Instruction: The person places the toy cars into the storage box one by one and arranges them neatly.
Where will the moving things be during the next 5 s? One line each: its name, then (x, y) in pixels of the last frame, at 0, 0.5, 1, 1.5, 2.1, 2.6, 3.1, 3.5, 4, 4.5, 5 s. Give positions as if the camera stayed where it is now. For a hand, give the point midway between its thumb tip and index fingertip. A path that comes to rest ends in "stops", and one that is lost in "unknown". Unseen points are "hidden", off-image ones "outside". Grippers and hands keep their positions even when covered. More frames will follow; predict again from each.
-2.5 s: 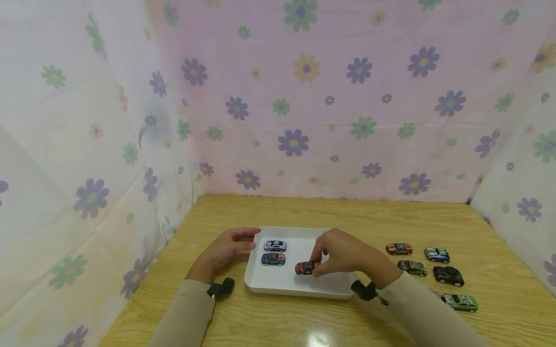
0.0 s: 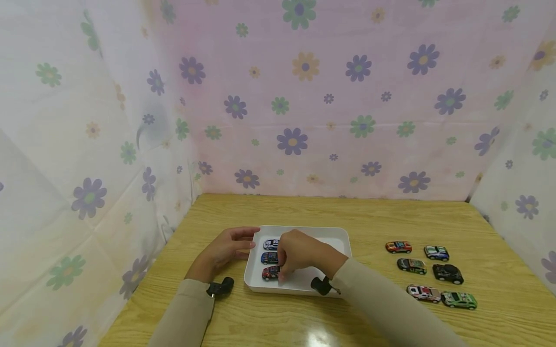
right hand: (275, 274) (274, 275) (274, 274) (273, 271) (287, 259) (317, 248) (350, 231) (374, 221) (389, 223) (387, 231) (389, 236)

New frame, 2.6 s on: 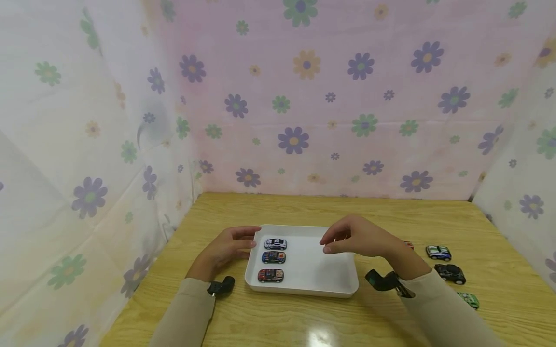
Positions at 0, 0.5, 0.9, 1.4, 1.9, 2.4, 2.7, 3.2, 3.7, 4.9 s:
right hand: (318, 248) (351, 230) (376, 221) (390, 223) (389, 231) (391, 236) (392, 241) (394, 243) stops

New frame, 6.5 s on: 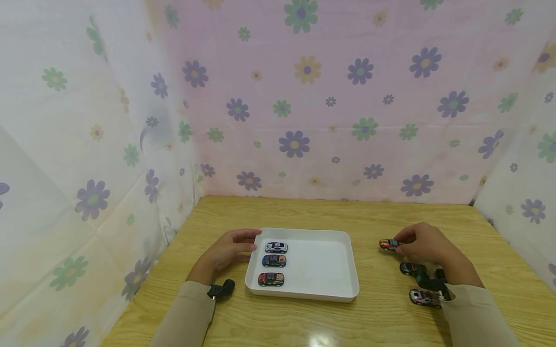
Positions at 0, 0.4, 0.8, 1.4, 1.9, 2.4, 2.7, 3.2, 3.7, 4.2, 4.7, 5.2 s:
red and yellow toy car: (391, 245) (383, 241) (373, 237) (360, 234) (351, 233) (341, 234) (336, 235) (329, 237) (321, 240) (315, 244) (309, 245) (305, 247)
right hand: (388, 246) (381, 243) (370, 239) (358, 234) (348, 234) (338, 235) (333, 236) (326, 238) (319, 242) (313, 246) (306, 247) (303, 248)

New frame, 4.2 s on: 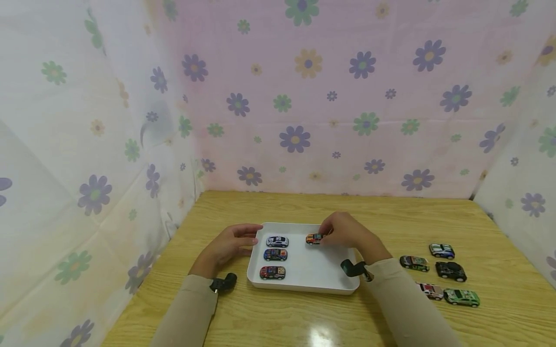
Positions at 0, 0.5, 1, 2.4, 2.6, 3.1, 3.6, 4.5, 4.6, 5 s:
red and yellow toy car: (316, 239) (310, 241) (306, 242) stops
right hand: (314, 241) (307, 242) (304, 243) (302, 243) (302, 243) (303, 240) (307, 236) (337, 235) (341, 236) (361, 241)

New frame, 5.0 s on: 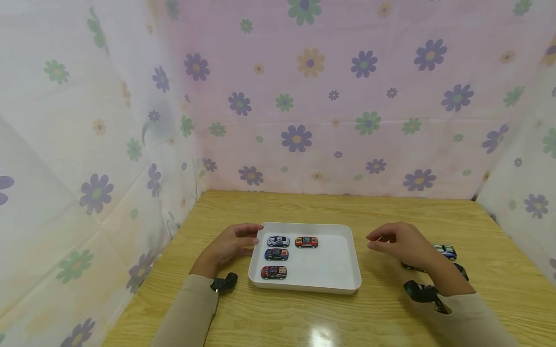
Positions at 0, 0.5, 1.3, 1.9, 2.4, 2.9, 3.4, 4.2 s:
right hand: (362, 241) (390, 242) (415, 248) (414, 255) (414, 259) stops

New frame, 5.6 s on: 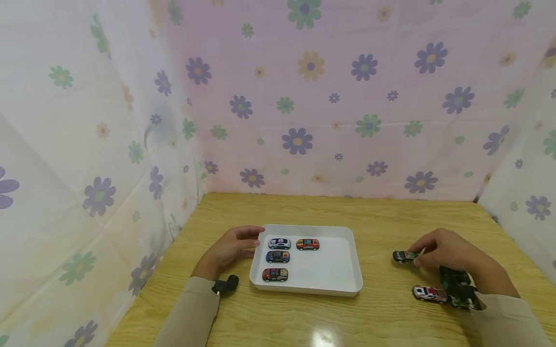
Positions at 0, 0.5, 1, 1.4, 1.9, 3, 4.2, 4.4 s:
dark green and black toy car: (406, 256) (397, 251) (388, 247) (379, 243) (368, 242) (348, 241) (325, 249) (321, 250)
right hand: (403, 258) (394, 251) (385, 247) (377, 243) (366, 243) (346, 242) (323, 249) (319, 251)

